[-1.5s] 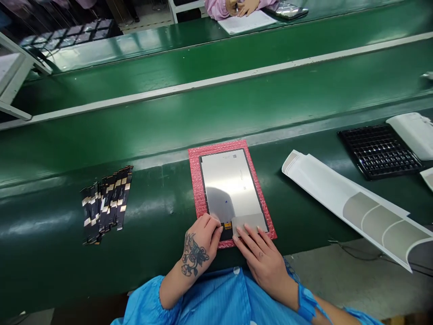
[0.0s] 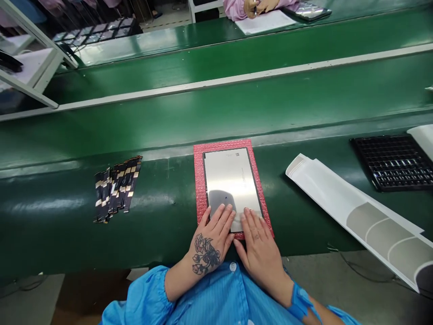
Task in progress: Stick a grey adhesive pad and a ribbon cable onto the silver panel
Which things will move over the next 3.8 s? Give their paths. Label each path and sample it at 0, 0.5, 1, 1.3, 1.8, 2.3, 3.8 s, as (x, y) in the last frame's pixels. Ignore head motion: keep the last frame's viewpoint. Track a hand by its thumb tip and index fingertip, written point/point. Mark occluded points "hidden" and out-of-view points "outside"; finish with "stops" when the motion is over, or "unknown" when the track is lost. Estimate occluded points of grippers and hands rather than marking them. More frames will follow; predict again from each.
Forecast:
black ribbon cable with gold bands: hidden hidden hidden hidden (122, 195) (219, 190) (226, 195)
left hand: (235, 233)/(236, 213) (224, 251)/(233, 233) (123, 191)/(125, 190) (136, 186)/(131, 185) (129, 183)/(128, 190) (224, 189)/(219, 200) (217, 230)/(226, 225)
right hand: (236, 238)/(243, 215) (253, 240)/(271, 214) (256, 195)/(260, 177) (244, 181)/(243, 166) (248, 181)/(245, 170) (209, 217)/(220, 218) (223, 208)/(229, 214)

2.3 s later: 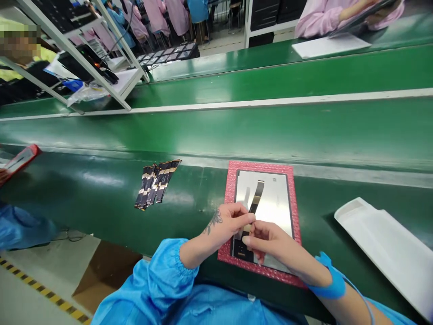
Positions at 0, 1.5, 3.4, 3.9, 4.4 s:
black ribbon cable with gold bands: (252, 212) (255, 217) (258, 219) stops
left hand: (260, 213)/(250, 223) (241, 252)/(251, 251) (241, 253)/(251, 252) (241, 253)/(251, 251) (240, 259)/(250, 252)
right hand: (239, 237)/(248, 242) (251, 232)/(257, 240) (252, 235)/(252, 243) stops

